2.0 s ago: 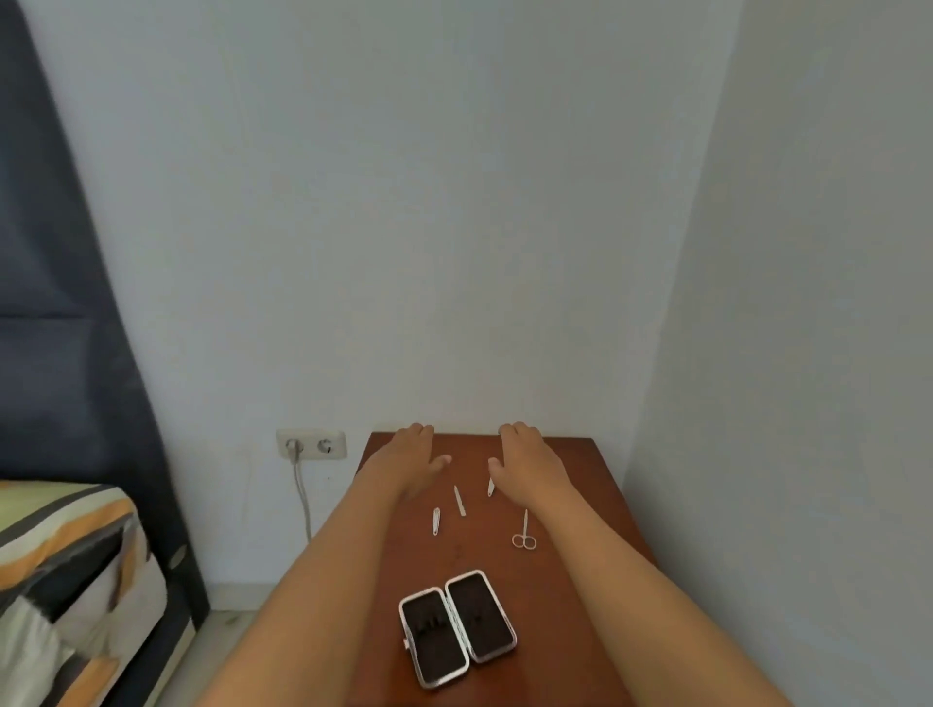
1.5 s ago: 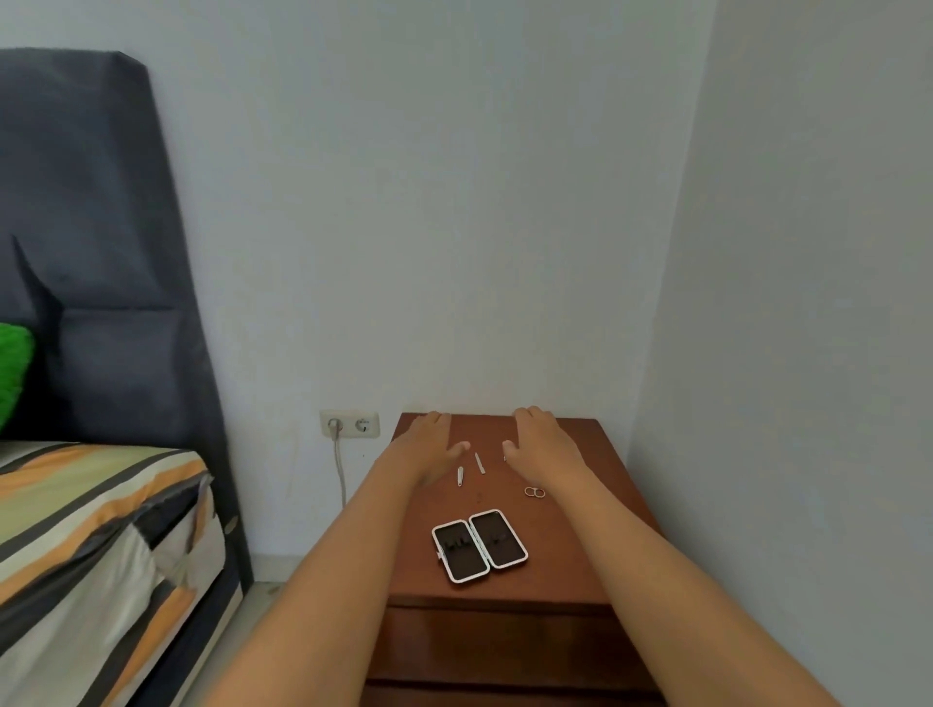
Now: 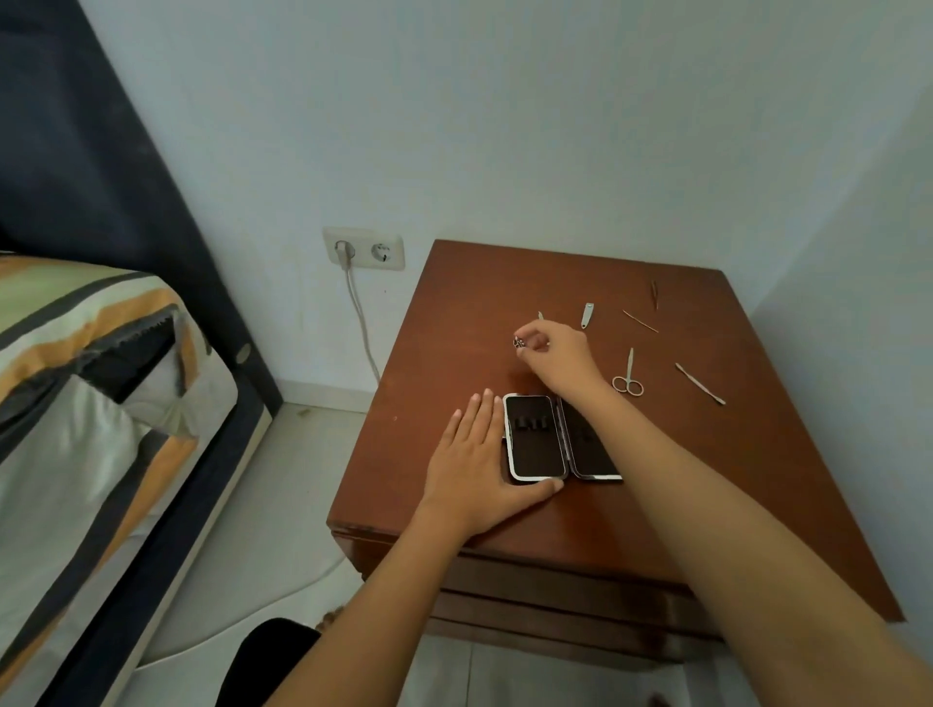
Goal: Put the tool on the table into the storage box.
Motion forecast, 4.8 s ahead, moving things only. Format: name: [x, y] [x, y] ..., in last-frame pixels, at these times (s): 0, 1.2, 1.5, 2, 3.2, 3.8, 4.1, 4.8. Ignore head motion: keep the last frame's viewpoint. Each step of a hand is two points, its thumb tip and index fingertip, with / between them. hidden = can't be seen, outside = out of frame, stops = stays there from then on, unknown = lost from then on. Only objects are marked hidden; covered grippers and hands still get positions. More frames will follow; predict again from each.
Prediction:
silver nail clipper: [519, 344] [526, 427] stops
second silver nail clipper: [586, 315] [582, 314] [571, 324] [548, 392] [551, 433] stops
small silver scissors: [628, 376] [628, 376] [628, 376] [628, 376] [612, 374] [560, 457] [564, 468] [560, 475]
left hand: [561, 478]/[501, 383] [562, 473]/[505, 380] [562, 475]/[505, 382] [564, 476]/[507, 383] [553, 476]/[514, 391] [545, 474]/[517, 404] [543, 487]/[520, 419] [538, 492]/[520, 424]
right hand: [524, 350]/[515, 341] [578, 320]/[580, 309] [576, 329]/[565, 319] [547, 387]/[547, 376] [630, 380]/[628, 394] [585, 471]/[587, 489] [588, 482]/[602, 515] [571, 486]/[598, 503]

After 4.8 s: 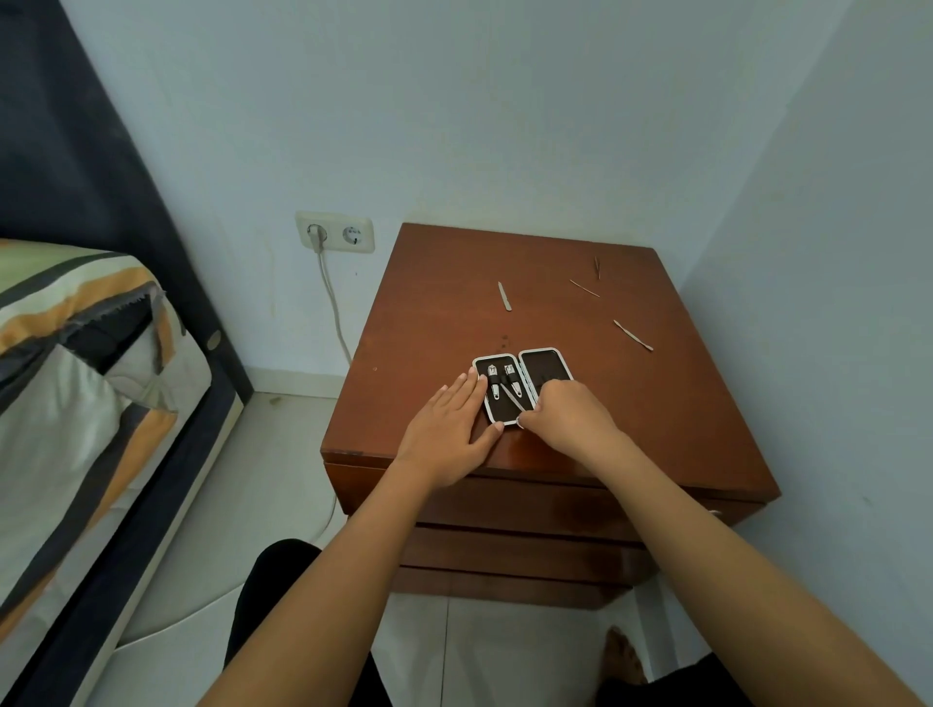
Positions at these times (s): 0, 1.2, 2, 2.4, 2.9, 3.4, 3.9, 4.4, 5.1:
small silver scissors: [518, 404] [502, 387] stops
flat metal nail file: [504, 296] [504, 296] [580, 344] [600, 377] [595, 377] [548, 415] [537, 401] [535, 394] [541, 379]
left hand: [500, 418]/[484, 366] [499, 417]/[483, 366] [500, 416]/[483, 363] [506, 418]/[486, 365] [504, 415]/[485, 364] [504, 418]/[486, 365] [503, 415]/[484, 364] [502, 417]/[483, 365] [526, 414]/[478, 350]
right hand: [527, 412]/[548, 419] [536, 368]/[524, 364] [588, 356]/[584, 351] [616, 386]/[624, 384] [617, 383]/[621, 395] [557, 419]/[547, 415] [560, 404]/[550, 402] [553, 400]/[551, 407] [564, 373]/[563, 354]

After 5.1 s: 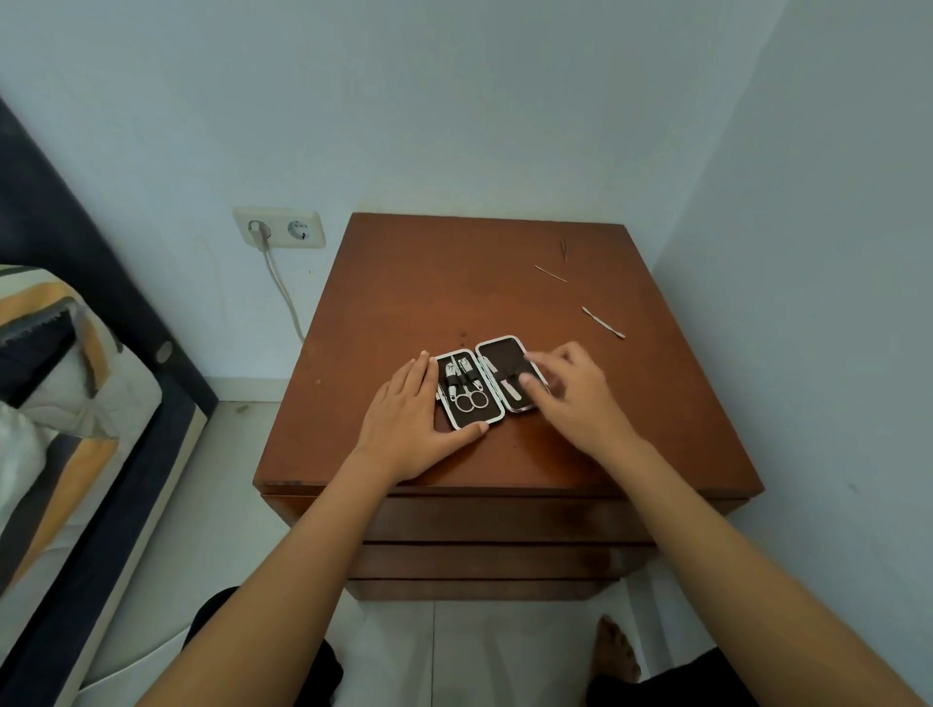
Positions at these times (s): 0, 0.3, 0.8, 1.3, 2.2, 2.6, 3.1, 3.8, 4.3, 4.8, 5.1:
checkered manicure case: [490, 382] [496, 354] [506, 331] [512, 367] stops
metal tweezers: [563, 251] [563, 251] [542, 250] [529, 311] [524, 353] [530, 362] [532, 367] stops
metal cuticle pusher: [604, 322] [604, 322] [604, 322] [604, 322] [604, 322] [604, 322] [604, 322] [600, 322] [581, 343] [557, 382] [558, 383]
left hand: [484, 423]/[433, 352] [484, 390]/[446, 320] [495, 364]/[461, 298] [500, 407]/[461, 332] stops
right hand: [525, 373]/[525, 351] [568, 269]/[573, 261] [561, 257]/[546, 247] [527, 328]/[518, 277] [531, 374]/[520, 336] [532, 383]/[523, 345] [531, 387]/[518, 360] [612, 327]/[617, 330] [601, 349]/[597, 360] [576, 390]/[568, 386] [573, 393]/[568, 393]

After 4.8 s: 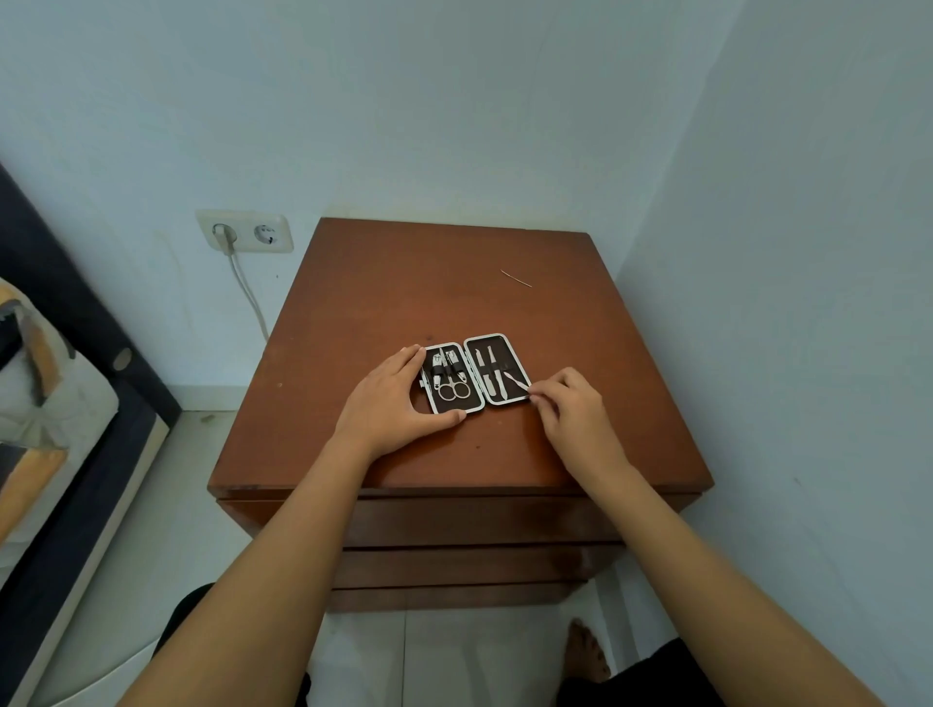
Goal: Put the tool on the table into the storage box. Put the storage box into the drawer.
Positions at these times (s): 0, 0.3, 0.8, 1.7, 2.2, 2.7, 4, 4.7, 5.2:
metal cuticle pusher: [520, 383] [521, 384] [510, 367] stops
thin metal ear pick: [516, 278] [516, 278] [516, 278] [512, 281] [542, 369] [546, 375] [510, 380] stops
left hand: [465, 413]/[425, 341] [463, 410]/[424, 341] [464, 412]/[423, 342] [463, 410]/[427, 336] [464, 414]/[423, 343] [465, 411]/[425, 340] [464, 411]/[425, 341] [465, 412]/[425, 341] [468, 434]/[430, 359]
right hand: [538, 391]/[531, 387] [535, 394]/[531, 394] [517, 394]/[518, 365] [507, 303]/[518, 281] [552, 397]/[554, 361] [556, 374]/[555, 382] [510, 383]/[509, 379] [507, 393]/[507, 373] [539, 380]/[532, 386]

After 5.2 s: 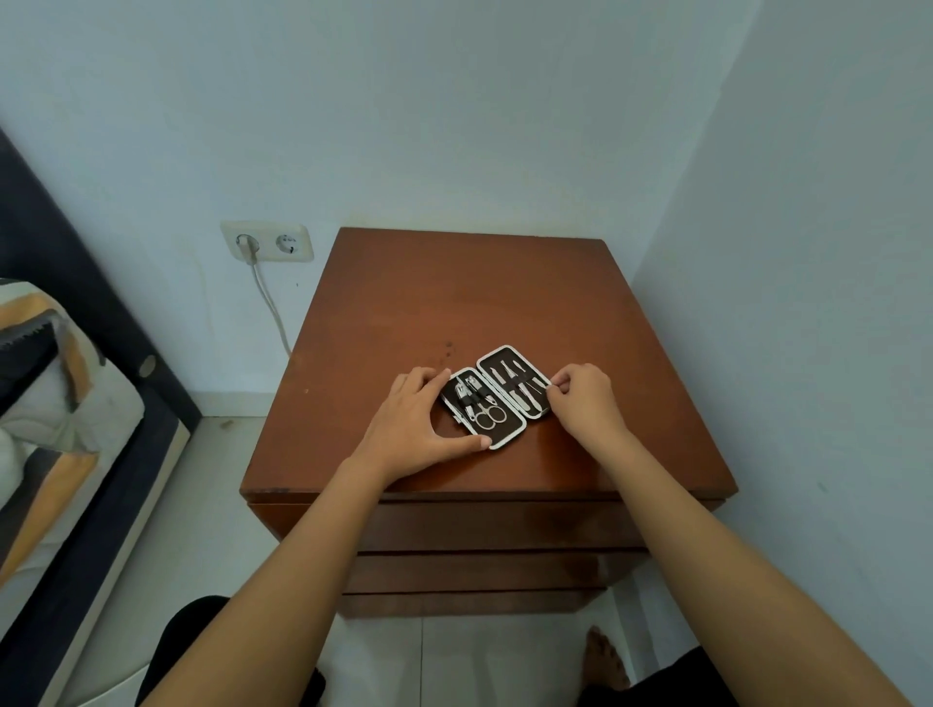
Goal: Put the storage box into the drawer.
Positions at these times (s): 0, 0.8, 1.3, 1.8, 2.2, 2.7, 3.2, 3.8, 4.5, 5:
checkered manicure case: [499, 396] [495, 403] [503, 404] [503, 404] [503, 404] [503, 404] [496, 404] [484, 591] [504, 662] [504, 662]
wooden top drawer: [484, 525] [484, 525] [484, 525] [483, 562] [491, 676] [508, 703] [508, 703] [508, 703] [508, 703] [500, 692]
left hand: [491, 439]/[451, 365] [482, 407]/[447, 374] [294, 440]/[255, 413] [252, 521]/[262, 510] [201, 694]/[175, 659] [292, 610]/[222, 565] [435, 455]/[394, 396] [430, 458]/[391, 404] [452, 627]/[440, 554] outside/[454, 664]
right hand: [558, 386]/[551, 392] [525, 411]/[529, 391] [709, 475]/[728, 459] [717, 522]/[724, 508] [791, 673]/[800, 643] [734, 622]/[754, 565] [472, 425]/[481, 362] [461, 631]/[454, 538] [519, 666]/[513, 607] outside/[538, 681]

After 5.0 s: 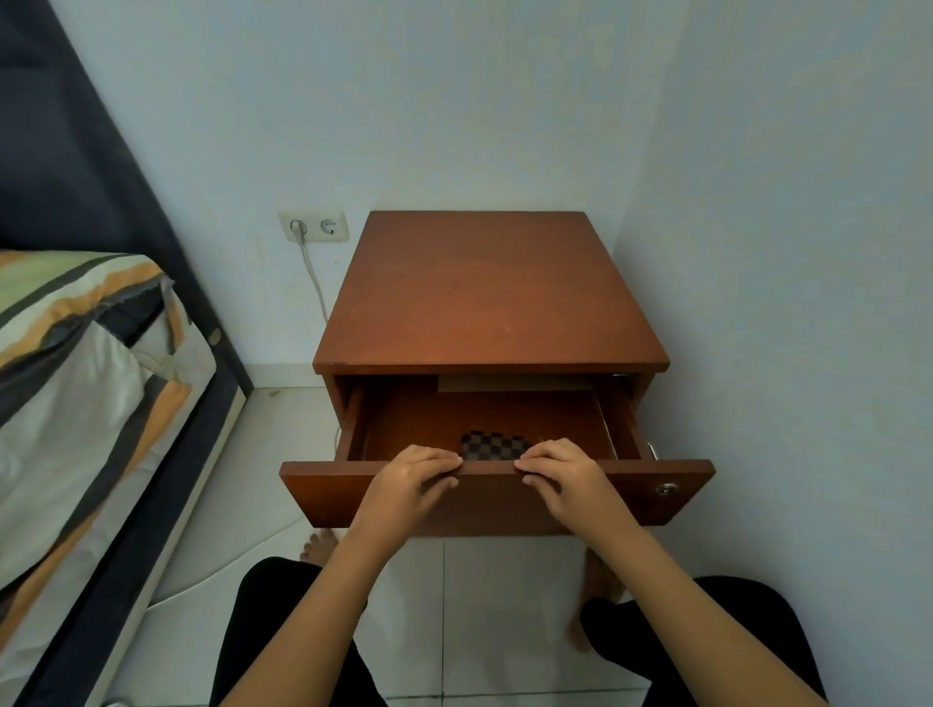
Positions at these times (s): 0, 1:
wooden top drawer: [494, 493] [486, 404]
left hand: [453, 479]/[460, 455] [451, 389]/[441, 353]
right hand: [527, 478]/[516, 463] [519, 387]/[517, 361]

